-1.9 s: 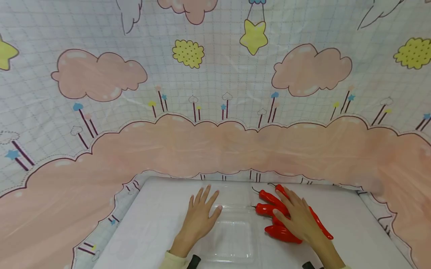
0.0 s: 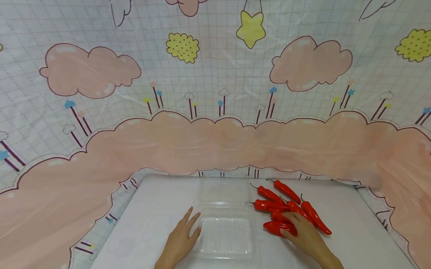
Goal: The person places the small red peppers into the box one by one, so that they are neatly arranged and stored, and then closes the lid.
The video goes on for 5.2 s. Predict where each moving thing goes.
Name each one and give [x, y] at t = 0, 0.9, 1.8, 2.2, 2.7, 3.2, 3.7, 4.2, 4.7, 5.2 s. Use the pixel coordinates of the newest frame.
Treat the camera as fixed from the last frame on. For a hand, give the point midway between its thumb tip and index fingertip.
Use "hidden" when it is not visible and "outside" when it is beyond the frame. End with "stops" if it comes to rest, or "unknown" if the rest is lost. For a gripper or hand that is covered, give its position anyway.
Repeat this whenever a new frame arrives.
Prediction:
red chili pepper: [279, 229] [279, 229] [283, 230] [283, 227] [282, 222] [281, 218] [284, 221] [288, 216] [281, 215] [275, 216]
right hand: [276, 225] [282, 231] [287, 234] [287, 230] [285, 223] [283, 216] [282, 208] [280, 201] [274, 199] [267, 199]

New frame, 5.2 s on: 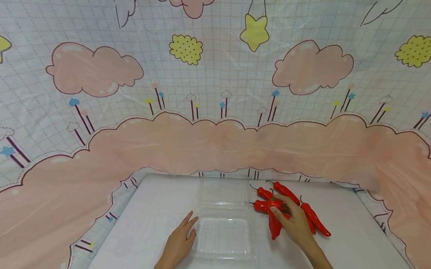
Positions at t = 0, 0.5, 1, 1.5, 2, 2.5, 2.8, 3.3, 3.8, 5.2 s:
red chili pepper: [275, 219] [265, 218] [256, 218] [246, 220] [239, 227] [234, 233] [233, 235] [230, 237] [229, 237] [227, 250]
right hand: [267, 201] [258, 199] [249, 203] [237, 206] [227, 212] [219, 220] [217, 225] [215, 229] [213, 233] [213, 245]

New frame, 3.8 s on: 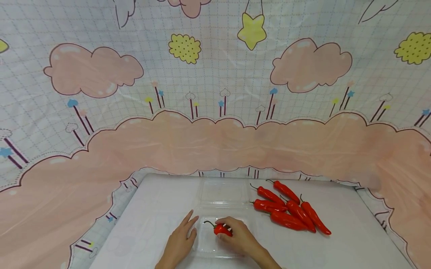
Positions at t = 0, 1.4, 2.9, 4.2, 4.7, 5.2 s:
red chili pepper: [228, 234] [226, 247] [230, 248] stops
right hand: [212, 230] [212, 242] [230, 222] [254, 214] [261, 213] [268, 211]

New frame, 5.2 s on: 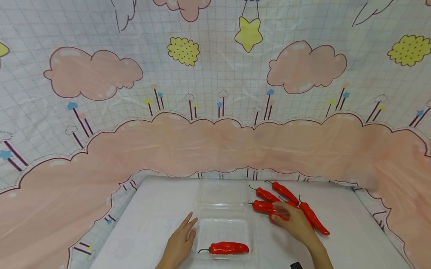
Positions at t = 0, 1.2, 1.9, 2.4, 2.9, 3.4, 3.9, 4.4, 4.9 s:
red chili pepper: [281, 218] [281, 218] [285, 221] [286, 221] [287, 221] [287, 217] [283, 215] [275, 216] [268, 216]
right hand: [266, 210] [276, 215] [276, 220] [275, 222] [275, 222] [276, 217] [272, 214] [263, 214] [257, 215]

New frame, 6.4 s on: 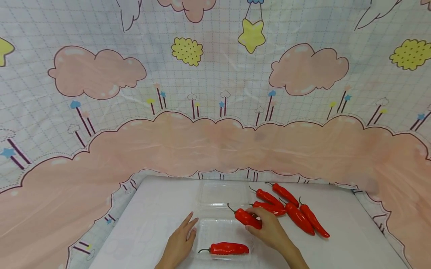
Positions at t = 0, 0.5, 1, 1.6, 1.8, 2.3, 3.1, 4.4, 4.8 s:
red chili pepper: [251, 220] [243, 221] [234, 224] [228, 227] [226, 228] [224, 232] [222, 235] stops
right hand: [240, 219] [233, 221] [225, 224] [218, 228] [216, 229] [213, 233] [212, 237] [213, 229] [216, 225]

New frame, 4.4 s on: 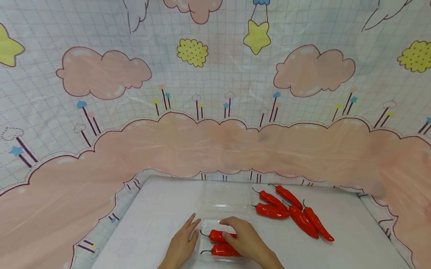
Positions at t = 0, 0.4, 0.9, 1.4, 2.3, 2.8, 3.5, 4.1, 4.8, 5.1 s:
right hand: [216, 231] [219, 227] [229, 222] [238, 219] [257, 212] [270, 211] [285, 209] [290, 210] [293, 212] [293, 213]

